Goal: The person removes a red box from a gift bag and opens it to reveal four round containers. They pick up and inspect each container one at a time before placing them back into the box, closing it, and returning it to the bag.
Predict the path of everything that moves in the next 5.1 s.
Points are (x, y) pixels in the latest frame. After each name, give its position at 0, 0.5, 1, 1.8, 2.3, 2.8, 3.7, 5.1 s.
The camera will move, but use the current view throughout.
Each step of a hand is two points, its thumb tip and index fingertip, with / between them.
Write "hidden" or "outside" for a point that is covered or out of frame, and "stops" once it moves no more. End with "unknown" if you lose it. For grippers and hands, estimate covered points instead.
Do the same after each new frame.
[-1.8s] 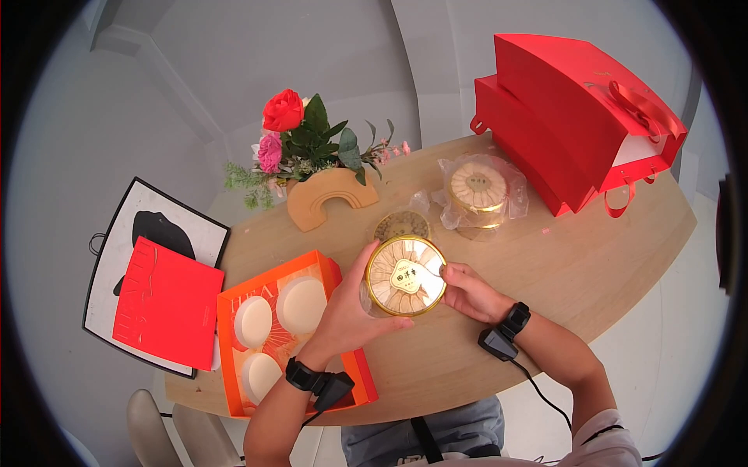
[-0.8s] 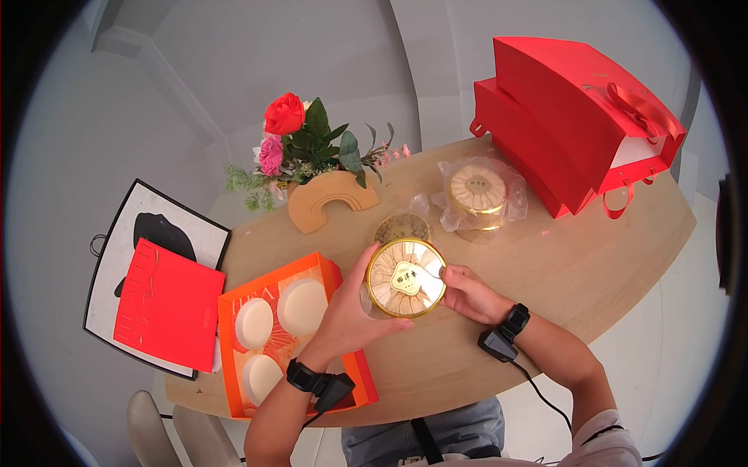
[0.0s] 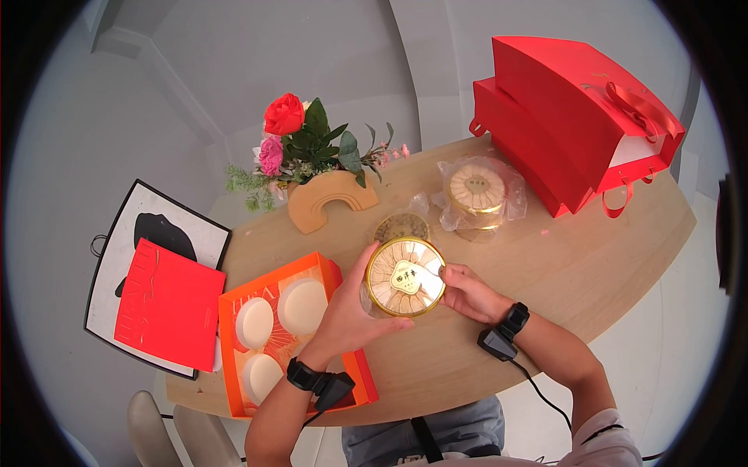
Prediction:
round gold-rimmed container of ginseng slices: (406, 277) (406, 276) (405, 276) (405, 276) (418, 283) (444, 332) (441, 339) (444, 342)
clear plastic wrapper: hidden (367, 302) hidden hidden (368, 293) (375, 292) (392, 297) (377, 295)

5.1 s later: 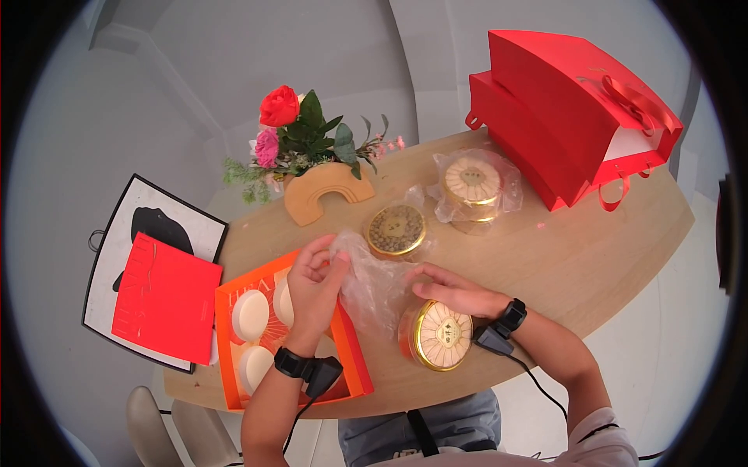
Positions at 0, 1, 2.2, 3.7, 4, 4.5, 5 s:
round gold-rimmed container of ginseng slices: (438, 334) (428, 296) (427, 268) (415, 283) (406, 288) (399, 291) (398, 286)
clear plastic wrapper: (372, 286) (367, 250) (356, 239) (364, 247) (358, 245) (368, 235) (378, 229)
left hand: (342, 255)/(330, 236) (343, 256)/(364, 258) (370, 273)/(365, 256) (393, 291)/(374, 251) (388, 286)/(370, 250) (387, 281)/(372, 246) (382, 276)/(370, 244)
right hand: (415, 289)/(406, 285) (440, 246)/(427, 251) (458, 230)/(448, 236) (433, 254)/(431, 240) (423, 270)/(419, 228) (419, 280)/(410, 245) (421, 274)/(416, 252)

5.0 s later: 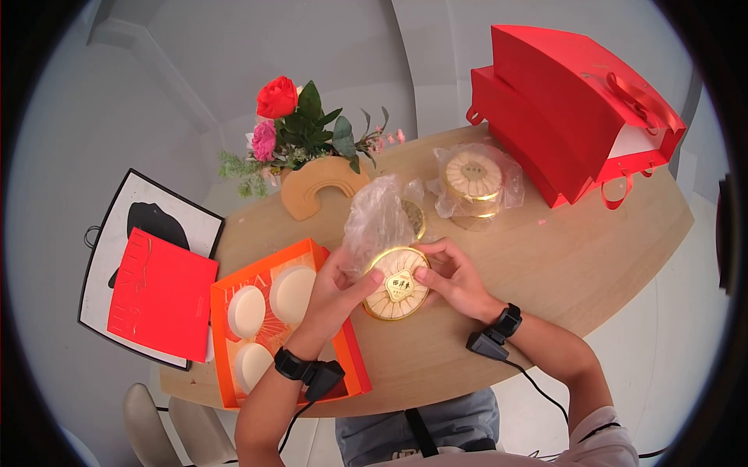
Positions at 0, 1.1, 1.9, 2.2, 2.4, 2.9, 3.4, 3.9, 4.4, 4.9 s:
round gold-rimmed container of ginseng slices: (396, 283) (447, 331) (442, 331) (441, 333) (442, 335) (440, 340) (448, 348) (456, 339) (431, 333) (430, 331)
clear plastic wrapper: (376, 224) (449, 322) (438, 325) (437, 328) (440, 331) (440, 340) (453, 349) (457, 339) (429, 334) (430, 331)
left hand: (380, 272)/(368, 239) (444, 359)/(419, 319) (432, 362)/(404, 325) (433, 366)/(406, 327) (440, 373)/(407, 327) (441, 370)/(413, 329) (451, 375)/(434, 333) (454, 365)/(435, 330) (433, 362)/(419, 321) (448, 385)/(427, 320)
right hand: (420, 271)/(415, 248) (477, 348)/(460, 291) (470, 355)/(460, 289) (472, 345)/(459, 286) (471, 346)/(464, 293) (468, 354)/(467, 301) (475, 363)/(462, 298) (480, 355)/(477, 305) (455, 359)/(460, 288) (444, 367)/(438, 290)

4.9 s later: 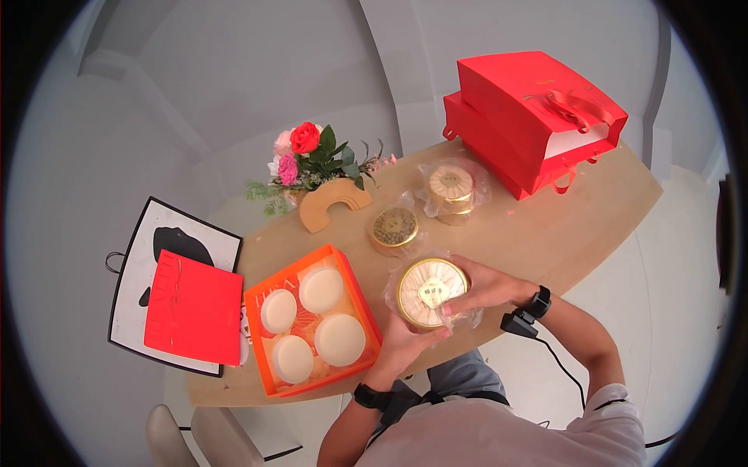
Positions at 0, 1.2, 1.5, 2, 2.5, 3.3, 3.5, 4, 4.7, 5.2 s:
round gold-rimmed container of ginseng slices: (431, 292) (412, 268) (408, 272) (395, 270) (386, 282) (378, 277) (380, 280) (381, 281) (371, 305) (300, 284)
clear plastic wrapper: (431, 292) (413, 268) (406, 271) (392, 269) (384, 279) (375, 274) (377, 277) (378, 277) (368, 304) (302, 283)
left hand: (450, 328)/(428, 286) (404, 290)/(405, 278) (402, 296)/(397, 277) (392, 296)/(380, 278) (374, 304)/(373, 283) (361, 301)/(368, 284) (359, 300)/(366, 282) (360, 302)/(361, 278) (355, 306)/(355, 283) (288, 284)/(279, 273)
right hand: (444, 311)/(433, 266) (434, 305)/(432, 247) (440, 296)/(432, 266) (426, 274)/(417, 260) (400, 293)/(394, 272) (390, 290)/(383, 263) (393, 284)/(379, 265) (397, 269)/(384, 261) (380, 291)/(366, 276) (432, 248)/(423, 248)

